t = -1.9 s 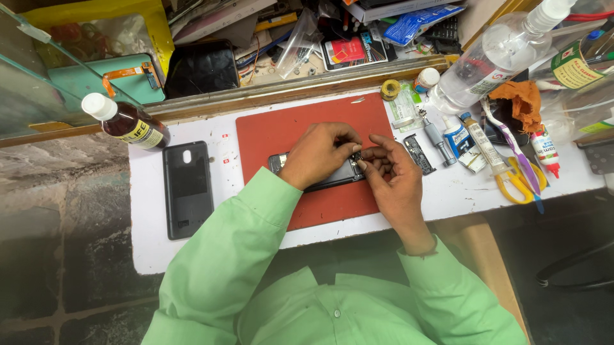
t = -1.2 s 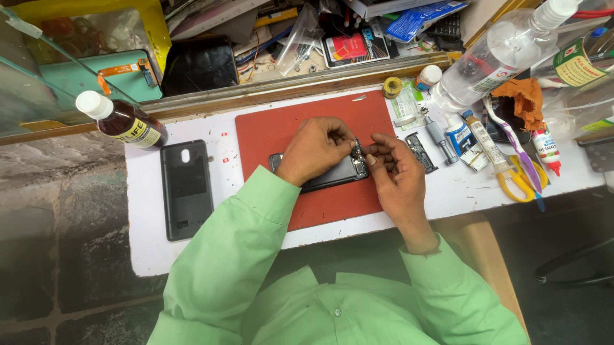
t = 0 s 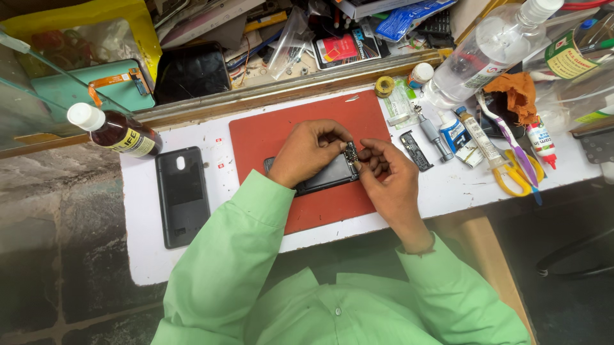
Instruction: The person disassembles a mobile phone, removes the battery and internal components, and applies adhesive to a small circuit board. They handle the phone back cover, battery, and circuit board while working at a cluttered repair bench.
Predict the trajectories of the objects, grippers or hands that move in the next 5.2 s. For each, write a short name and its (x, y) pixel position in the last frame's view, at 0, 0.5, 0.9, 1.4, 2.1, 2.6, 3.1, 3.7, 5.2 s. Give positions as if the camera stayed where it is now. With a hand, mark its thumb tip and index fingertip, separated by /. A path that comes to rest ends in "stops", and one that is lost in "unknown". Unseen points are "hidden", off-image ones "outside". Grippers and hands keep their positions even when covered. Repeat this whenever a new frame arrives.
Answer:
small dark circuit board: (351, 154) (351, 154) (352, 154) (351, 155) (355, 158) (363, 151) (374, 146) (380, 113) (320, 106)
left hand: (342, 146)/(347, 140) (343, 147)/(348, 139) (341, 146)/(348, 140) (343, 148)/(349, 143) (345, 153)/(352, 149) (352, 150)/(352, 141) (347, 133)/(350, 125) (270, 189)/(265, 180) (261, 186)/(259, 177)
right hand: (358, 164)/(362, 141) (360, 161)/(363, 142) (364, 161)/(367, 141) (362, 162)/(366, 142) (363, 167)/(367, 143) (369, 159)/(370, 144) (375, 158)/(380, 145) (382, 122)/(385, 109) (394, 113)/(416, 109)

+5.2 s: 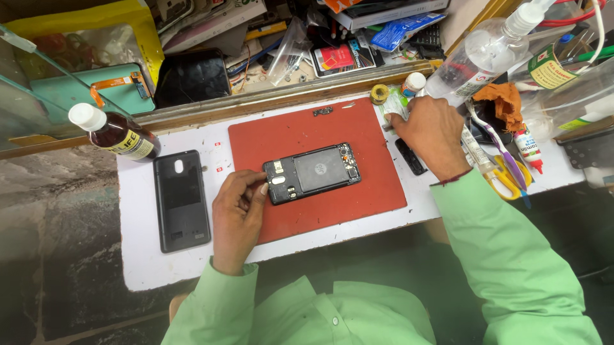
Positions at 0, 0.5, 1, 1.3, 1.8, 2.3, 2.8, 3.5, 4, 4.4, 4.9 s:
clear plastic packet with green label: (394, 107) (397, 102) (402, 82) (398, 103) (351, 111) (353, 102) (358, 108) (364, 100) (372, 104) (367, 112) (372, 107)
left hand: (266, 186)/(264, 178) (283, 200)/(265, 168) (292, 210)/(268, 163) (292, 187)/(263, 147) (335, 110)/(339, 108) (343, 112)/(337, 109) (335, 111)/(336, 115) (335, 118)/(341, 105) (337, 110)/(331, 88) (335, 112)/(331, 99) (334, 106)/(324, 85)
right hand: (391, 120)/(412, 117) (415, 99)/(419, 100) (414, 84)/(423, 89) (405, 101)/(411, 100) (363, 127)/(362, 120) (351, 125)/(358, 114) (366, 115)/(371, 105) (365, 130)/(360, 122) (379, 111)/(381, 100) (389, 105)/(374, 99) (364, 126)/(365, 99)

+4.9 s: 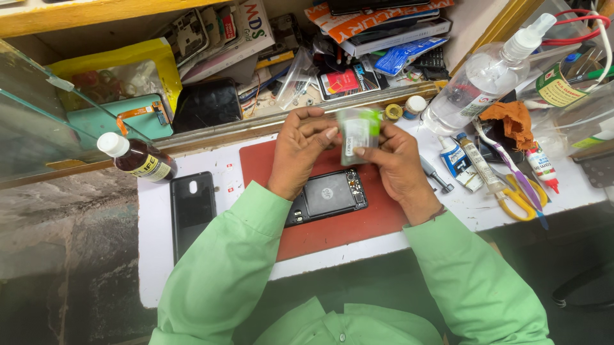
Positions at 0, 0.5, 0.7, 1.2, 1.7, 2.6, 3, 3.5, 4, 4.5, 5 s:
clear plastic packet with green label: (358, 135) (349, 133) (350, 130) (351, 128) (354, 133) (349, 126) (337, 131) (340, 124) (349, 135) (347, 135) (342, 153)
left hand: (331, 131)/(321, 112) (330, 135)/(328, 135) (329, 137)/(329, 141) (333, 134)/(326, 126) (350, 149)/(342, 142) (328, 129)/(331, 127) (341, 140)/(342, 127) (343, 146)/(346, 126) (344, 151)/(345, 126) (332, 135)/(329, 128) (341, 144)/(339, 151)
right hand: (361, 148)/(362, 123) (369, 140)/(376, 122) (377, 127)/(387, 121) (380, 127)/(392, 123) (369, 142)/(377, 132) (376, 132)/(385, 119) (368, 148)/(363, 141) (357, 148)/(360, 141) (378, 133)/(374, 134) (369, 141)/(369, 140) (352, 148)/(354, 139)

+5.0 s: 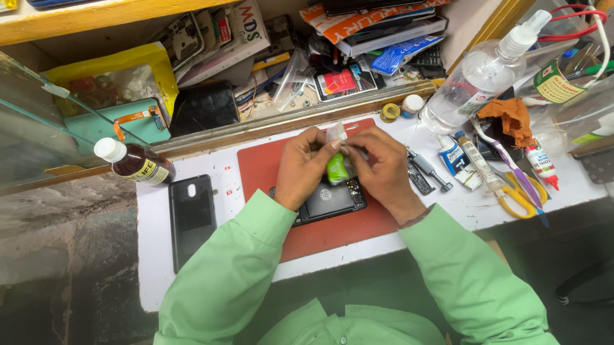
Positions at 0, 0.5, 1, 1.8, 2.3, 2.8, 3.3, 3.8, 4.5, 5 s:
clear plastic packet with green label: (337, 153) (344, 139) (336, 140) (341, 137) (350, 132) (325, 133) (306, 117) (270, 82) (279, 94) (279, 94)
small green and gold circuit board: hidden hidden hidden (353, 157) (349, 155) (346, 152) (345, 143) (350, 140) (350, 142) (354, 159)
left hand: (335, 144)/(333, 151) (321, 134)/(323, 139) (311, 127)/(316, 127) (319, 131)/(316, 125) (326, 144)/(335, 125) (302, 124)/(295, 107) (277, 111)/(275, 94) (245, 92)/(245, 75) (272, 112)/(264, 82) (288, 235)/(268, 184)
right hand: (347, 148)/(348, 139) (373, 127)/(376, 124) (358, 136)/(354, 127) (367, 129)/(340, 141) (378, 121)/(338, 134) (354, 140)/(342, 143) (350, 149)/(345, 144) (352, 146)/(346, 140) (351, 148)/(347, 142) (354, 165)/(349, 155)

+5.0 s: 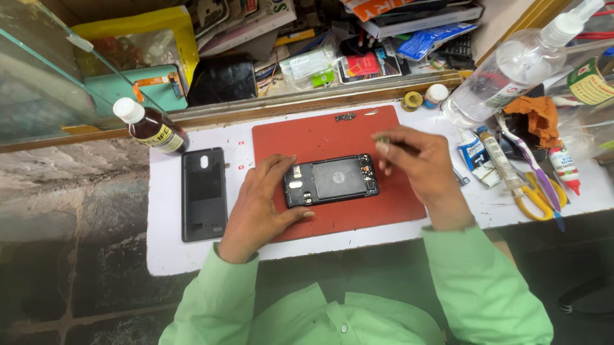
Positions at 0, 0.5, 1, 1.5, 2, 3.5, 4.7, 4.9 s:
small green and gold circuit board: (383, 141) (373, 177) (385, 154) stops
right hand: (381, 148)/(376, 138) (384, 179)/(385, 171) (381, 184)/(373, 180) (379, 192)/(365, 187) (385, 187)/(370, 186) (378, 193)/(368, 177) (358, 176)/(338, 170) (334, 161)/(310, 150)

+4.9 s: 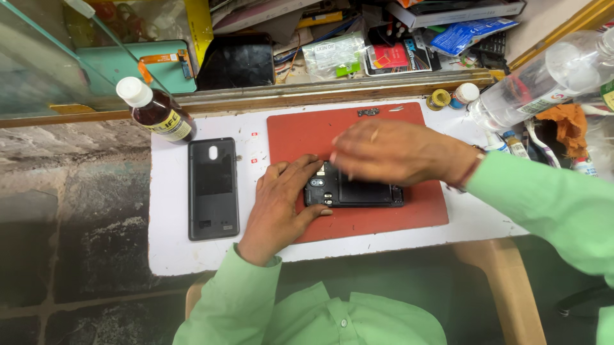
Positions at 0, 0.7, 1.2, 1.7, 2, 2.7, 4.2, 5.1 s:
left hand: (330, 215)/(319, 164) (368, 213)/(365, 156) (370, 211)/(371, 159) (372, 210)/(370, 158) (370, 210)/(370, 154) (375, 199)/(375, 150) (374, 196)/(380, 151) (371, 201)/(373, 149)
right hand: (361, 163)/(338, 150) (405, 205)/(389, 191) (409, 210)/(395, 197) (400, 205)/(400, 193) (396, 219)/(395, 196) (401, 198)/(399, 177) (403, 170)/(401, 158) (403, 114)/(405, 108)

